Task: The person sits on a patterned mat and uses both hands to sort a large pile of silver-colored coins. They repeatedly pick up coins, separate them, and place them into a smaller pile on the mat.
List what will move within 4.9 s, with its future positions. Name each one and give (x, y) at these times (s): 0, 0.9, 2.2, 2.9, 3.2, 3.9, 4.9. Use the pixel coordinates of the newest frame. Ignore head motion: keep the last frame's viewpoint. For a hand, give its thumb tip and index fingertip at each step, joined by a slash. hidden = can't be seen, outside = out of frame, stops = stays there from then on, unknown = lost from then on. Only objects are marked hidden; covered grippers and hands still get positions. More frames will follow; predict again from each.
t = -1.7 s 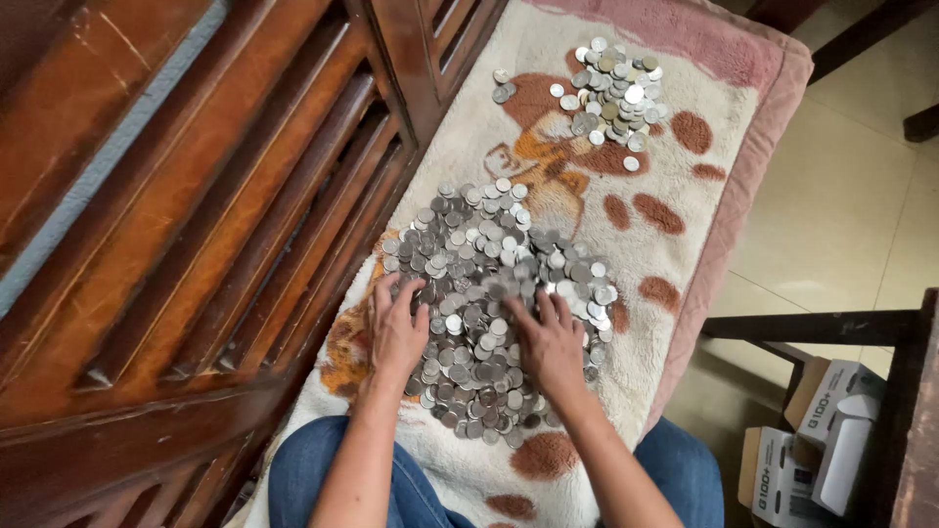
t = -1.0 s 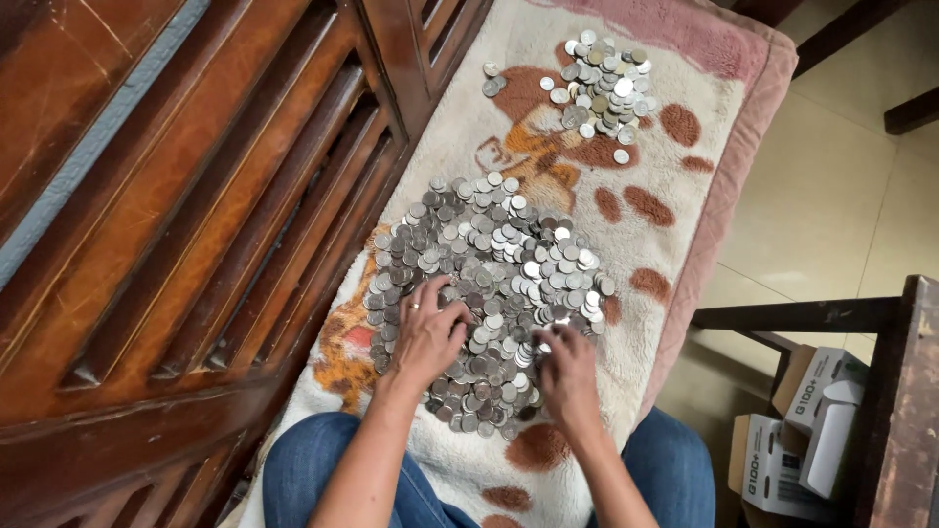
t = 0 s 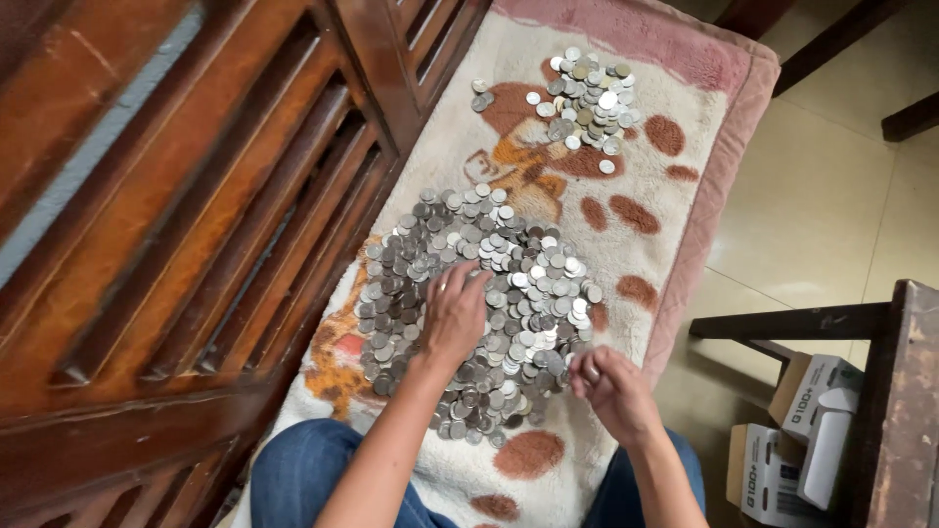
left hand: (481, 292)/(490, 271) (500, 279)/(522, 249) (401, 303)/(405, 290) (402, 302)/(409, 293) (407, 302)/(412, 293) (425, 307)/(430, 300) (431, 309)/(437, 302)
right hand: (595, 355)/(597, 377) (603, 324)/(596, 321) (546, 216)/(551, 229) (580, 273)/(575, 267) (554, 319)/(563, 301) (591, 337)/(585, 330) (536, 329)/(522, 287)

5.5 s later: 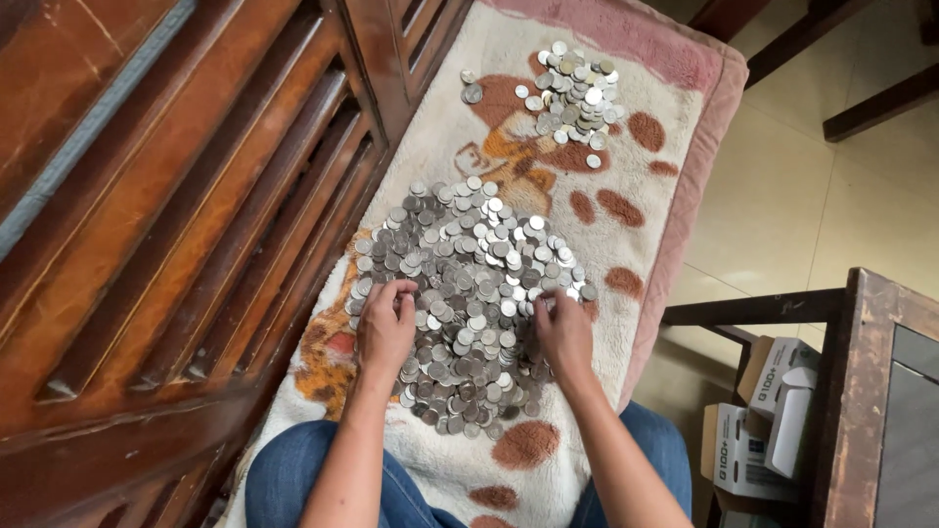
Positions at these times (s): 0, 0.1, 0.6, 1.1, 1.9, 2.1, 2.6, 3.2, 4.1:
left hand: (409, 301)/(416, 292) (408, 302)/(414, 292) (402, 293)/(408, 284) (363, 286)/(358, 270) (385, 305)/(397, 282) (374, 301)/(384, 278) (384, 315)/(397, 306) (429, 331)/(425, 310) (454, 357)/(459, 346)
right hand: (531, 308)/(535, 306) (520, 283)/(542, 281) (564, 274)/(569, 274) (502, 196)/(498, 207) (475, 282)/(468, 272) (444, 350)/(450, 324) (505, 319)/(503, 305) (478, 368)/(464, 340) (497, 410)/(513, 388)

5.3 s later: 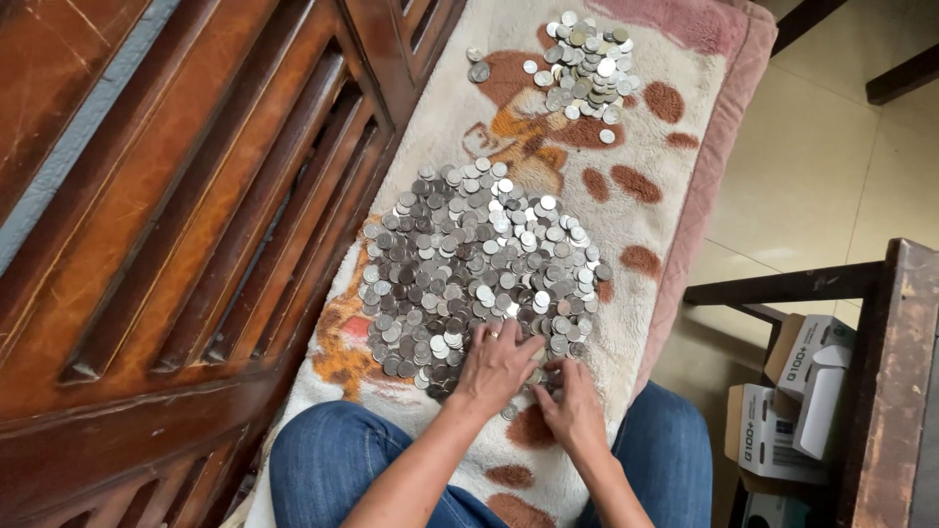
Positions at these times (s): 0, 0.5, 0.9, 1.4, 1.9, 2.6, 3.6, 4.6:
small handful of gold and silver coins: hidden (497, 317) (494, 323) (489, 332) (485, 340) hidden hidden hidden
left hand: (535, 360)/(537, 340) (506, 324)/(504, 306) (528, 343)/(526, 314) (525, 345)/(519, 335) (494, 308)/(508, 311) (446, 310)/(457, 310) (479, 307)/(480, 317) (429, 295)/(445, 296)
right hand: (536, 388)/(548, 371) (552, 397)/(559, 381) (558, 387)/(560, 380) (568, 359)/(578, 343) (626, 358)/(636, 354) (536, 356)/(548, 355) (563, 361)/(574, 353) (560, 361)/(568, 349)

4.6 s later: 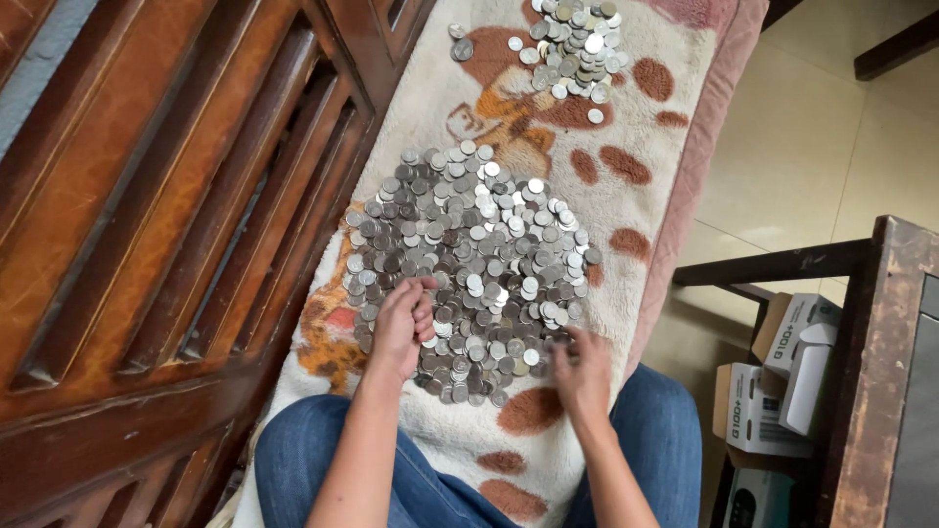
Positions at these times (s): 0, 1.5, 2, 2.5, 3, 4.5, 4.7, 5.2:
small handful of gold and silver coins: hidden hidden (446, 326) (440, 318) (499, 366) hidden hidden hidden
small bunch of silver coins: hidden hidden hidden (605, 343) (501, 371) hidden hidden hidden
left hand: (416, 285)/(433, 286) (438, 290)/(454, 285) (449, 285)/(469, 296) (431, 276)/(452, 286) (503, 322)/(516, 350) (396, 275)/(401, 265) (403, 288)/(411, 274) (468, 261)/(463, 243)
right hand: (551, 349)/(559, 336) (546, 344)/(539, 344) (523, 356)/(539, 359) (607, 351)/(597, 335) (518, 336)/(515, 327) (511, 241)/(508, 203) (500, 258)/(489, 217) (486, 276)/(482, 231)

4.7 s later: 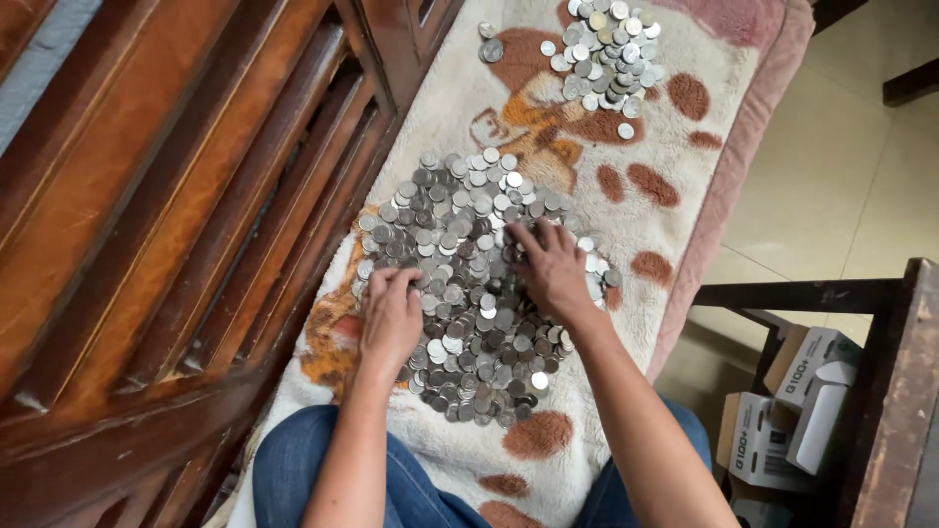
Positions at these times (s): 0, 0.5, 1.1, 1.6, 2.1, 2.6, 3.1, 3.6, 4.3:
left hand: (413, 297)/(422, 282) (482, 271)/(478, 252) (454, 283)/(449, 259) (400, 252)/(421, 287) (415, 263)/(432, 253) (393, 238)/(406, 267) (425, 255)/(442, 243) (467, 281)/(473, 267) (458, 299)/(453, 284)
right hand: (515, 270)/(507, 226) (499, 287)/(498, 241) (500, 355)/(470, 311) (489, 394)/(473, 370) (508, 289)/(523, 287) (525, 230)/(512, 223) (540, 298)/(535, 287) (504, 302)/(514, 295) (539, 301)/(529, 286)

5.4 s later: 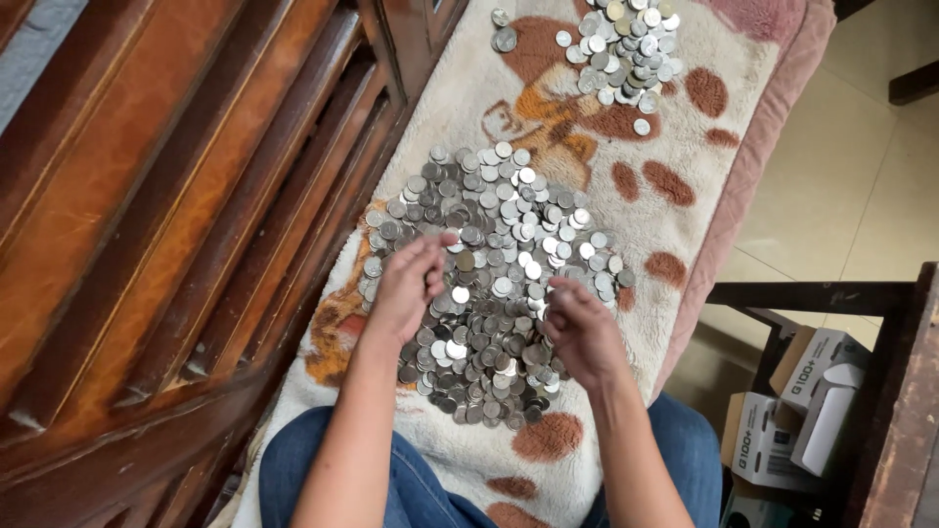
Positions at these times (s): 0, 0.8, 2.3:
brass-colored coin: (465, 261) (465, 261) (416, 264)
left hand: (432, 247)/(453, 242) (442, 258)/(451, 242) (408, 233)/(428, 255)
right hand: (562, 295)/(554, 284) (578, 285)/(562, 288) (574, 280)/(577, 262)

